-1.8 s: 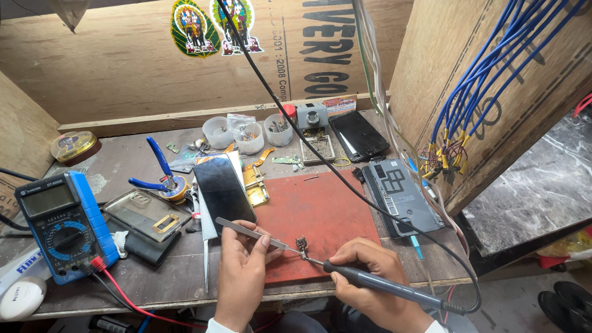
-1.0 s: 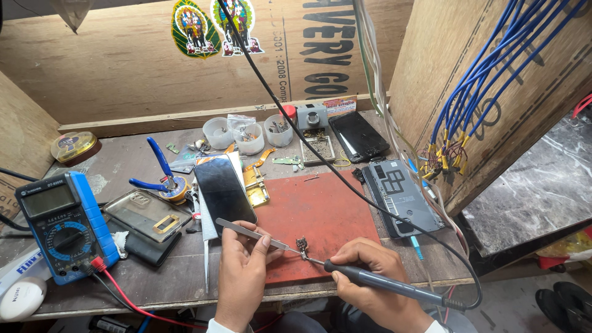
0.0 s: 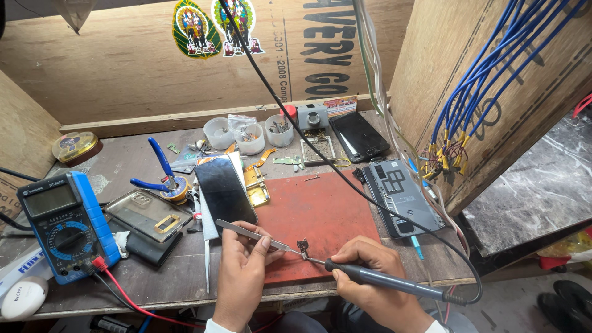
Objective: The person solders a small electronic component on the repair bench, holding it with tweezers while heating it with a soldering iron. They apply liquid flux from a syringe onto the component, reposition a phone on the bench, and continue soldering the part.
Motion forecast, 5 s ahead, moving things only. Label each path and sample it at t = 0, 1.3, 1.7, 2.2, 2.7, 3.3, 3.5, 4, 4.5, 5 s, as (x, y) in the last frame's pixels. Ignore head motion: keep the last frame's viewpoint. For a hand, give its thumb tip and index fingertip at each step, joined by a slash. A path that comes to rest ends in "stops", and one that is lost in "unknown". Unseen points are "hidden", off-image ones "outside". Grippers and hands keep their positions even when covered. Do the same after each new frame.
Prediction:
gray soldering iron: (380, 279) (328, 246) (323, 242) (307, 231) (294, 226) (296, 218) (295, 219) (296, 226) (287, 229) (283, 233)
metal tweezers: (256, 236) (224, 215) (221, 212) (212, 204) (204, 198) (207, 192) (207, 193) (209, 199) (201, 203) (196, 203)
small circuit board component: (303, 248) (265, 224) (262, 221) (250, 212) (242, 206) (245, 199) (245, 200) (247, 206) (239, 210) (233, 210)
left hand: (264, 236)/(259, 230) (233, 215)/(229, 210) (227, 212)/(224, 207) (220, 204)/(216, 199) (212, 198)/(209, 194) (215, 191)/(211, 188) (214, 193)/(210, 189) (216, 200)/(211, 195) (206, 204)/(202, 199) (202, 203)/(199, 199)
right hand: (338, 273)/(337, 264) (293, 237)/(296, 231) (286, 233)/(290, 228) (274, 225)/(277, 217) (264, 219)/(266, 212) (266, 212)/(269, 206) (265, 213)/(267, 207) (266, 219)/(268, 212) (257, 223)/(260, 216) (254, 223)/(258, 218)

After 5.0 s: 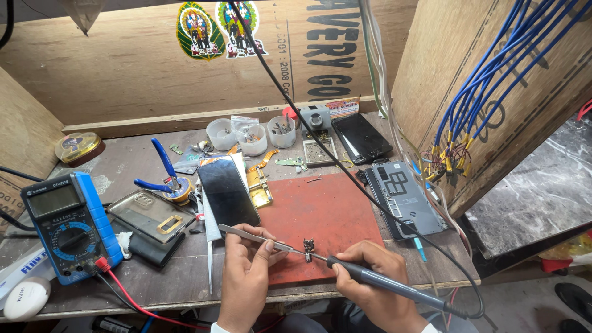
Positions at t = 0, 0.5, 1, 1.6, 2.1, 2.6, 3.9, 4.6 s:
gray soldering iron: (381, 282) (350, 287) (302, 208) (322, 186) (331, 175) (342, 197) (310, 216) (354, 264)
metal tweezers: (260, 240) (238, 232) (221, 172) (242, 156) (241, 154) (263, 159) (219, 191) (232, 227)
small circuit board component: (309, 249) (285, 242) (259, 179) (278, 162) (279, 159) (266, 189) stops
left hand: (268, 240)/(263, 234) (246, 230)/(240, 224) (234, 172)/(230, 168) (251, 156)/(246, 152) (241, 151)/(238, 149) (271, 172)/(272, 157) (220, 186)/(223, 184) (240, 230)/(234, 219)
right hand: (338, 267)/(343, 260) (307, 262)/(319, 257) (283, 194)/(294, 194) (298, 172)/(306, 170) (303, 162)/(307, 161) (316, 174)/(320, 163) (281, 197)/(285, 186) (314, 244)/(314, 232)

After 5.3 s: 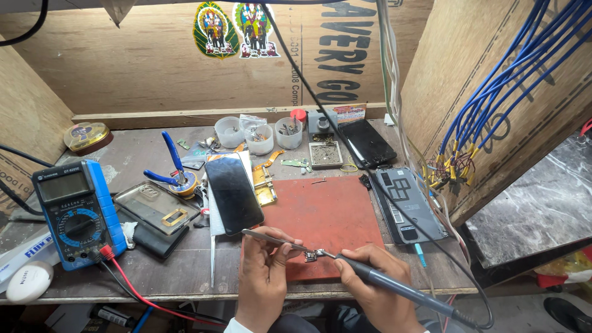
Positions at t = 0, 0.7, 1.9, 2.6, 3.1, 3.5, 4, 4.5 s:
gray soldering iron: (388, 284) (397, 273) (408, 285) (385, 289) (367, 286) (376, 281) (382, 295) (382, 294)
metal tweezers: (276, 240) (291, 231) (294, 244) (268, 246) (254, 243) (265, 237) (272, 247) (271, 248)
small circuit board component: (314, 254) (328, 245) (332, 257) (314, 259) (301, 256) (307, 251) (311, 260) (310, 262)
left hand: (288, 245)/(282, 235) (303, 234)/(296, 224) (305, 248)/(299, 238) (281, 246)/(269, 236) (268, 242)/(254, 232) (276, 243)/(269, 230) (284, 251)/(277, 242) (282, 252)/(276, 243)
right hand: (341, 262)/(347, 255) (350, 248)/(361, 252) (356, 259)/(365, 264) (339, 262)/(355, 268) (327, 261)/(342, 264) (327, 255)/(336, 254) (335, 266)/(346, 271) (334, 266)/(343, 268)

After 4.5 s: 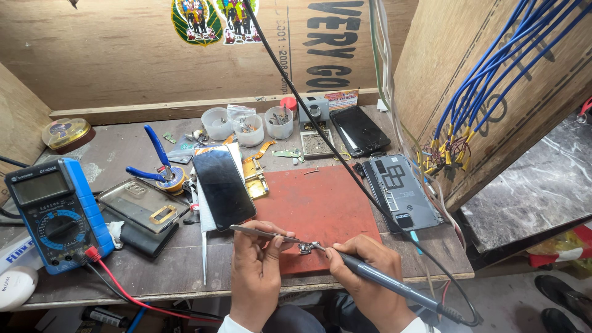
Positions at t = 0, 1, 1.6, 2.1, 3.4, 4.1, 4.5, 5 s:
gray soldering iron: (379, 277) (387, 260) (392, 258) (401, 258) (398, 247) (398, 239) (399, 235) (395, 230)
metal tweezers: (268, 235) (273, 221) (277, 220) (287, 222) (293, 218) (292, 217) (291, 217) (261, 215)
small circuit board component: (308, 248) (313, 234) (317, 233) (330, 236) (329, 228) stops
left hand: (280, 239)/(273, 230) (286, 225)/(279, 217) (290, 225)/(283, 215) (298, 226)/(292, 217) (304, 222)/(296, 213) (302, 221)/(295, 212) (301, 221)/(293, 212) (277, 213)/(272, 207)
right hand: (331, 251)/(340, 253) (343, 235)/(352, 243) (346, 234)/(356, 241) (352, 234)/(359, 238) (351, 228)/(359, 233) (349, 224)/(356, 231) (349, 223)/(353, 229) (345, 218)/(351, 223)

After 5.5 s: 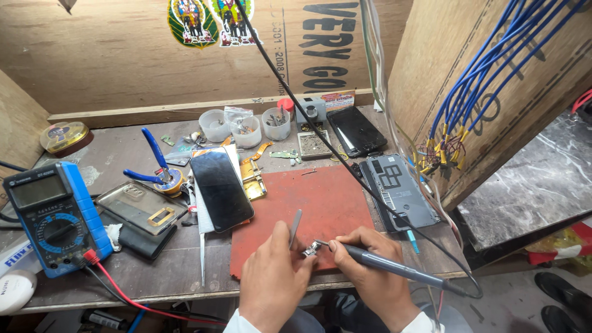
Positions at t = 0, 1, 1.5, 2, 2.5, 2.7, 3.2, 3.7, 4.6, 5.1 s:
gray soldering iron: (385, 265) (381, 272) (381, 273) (383, 276) (378, 274) (376, 273) (373, 267) (372, 266) (374, 263) (377, 263)
metal tweezers: (294, 229) (275, 234) (275, 234) (276, 237) (265, 235) (268, 237) (270, 235) (270, 233) stops
left hand: (314, 258)/(291, 242) (297, 251)/(287, 242) (297, 252)/(287, 245) (299, 255)/(287, 247) (288, 244)/(281, 246) (291, 253)/(280, 247) (293, 252)/(281, 245) stops
right hand: (335, 246)/(342, 245) (336, 248)/(343, 249) (335, 249)/(345, 253) (337, 252)/(348, 257) (332, 250)/(343, 256) (330, 248)/(341, 254) (328, 246)/(340, 252) stops

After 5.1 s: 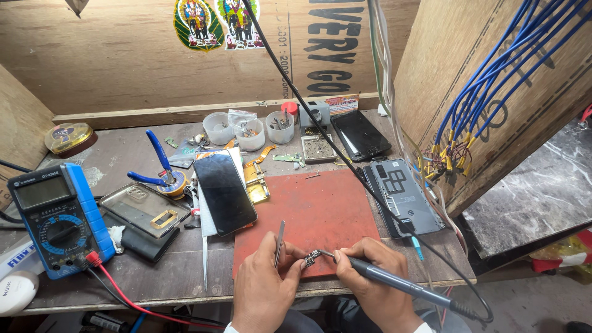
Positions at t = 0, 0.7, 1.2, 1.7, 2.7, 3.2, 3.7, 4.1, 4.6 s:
gray soldering iron: (387, 278) (391, 286) (392, 288) (391, 275) (395, 288) (406, 295) (416, 294) (426, 282) (426, 273)
metal tweezers: (279, 243) (281, 247) (282, 249) (282, 250) (283, 249) (290, 256) (293, 259) (291, 257) (290, 248)
small circuit board component: (312, 258) (314, 262) (315, 264) (314, 265) (316, 265) (323, 272) (328, 275) (330, 276) (330, 267)
left hand: (301, 261)/(289, 254) (303, 265)/(292, 259) (304, 268)/(294, 260) (304, 268)/(292, 262) (306, 268)/(294, 261) (313, 276)/(302, 269) (315, 278)/(304, 271) (319, 275)/(308, 267) (321, 273)/(299, 270)
right hand: (338, 256)/(349, 261) (343, 260)/(352, 265) (343, 263)/(352, 267) (341, 257)/(353, 266) (346, 265)/(356, 269) (354, 272)/(365, 275) (364, 270)/(370, 274) (372, 263)/(373, 269) (372, 257)/(371, 261)

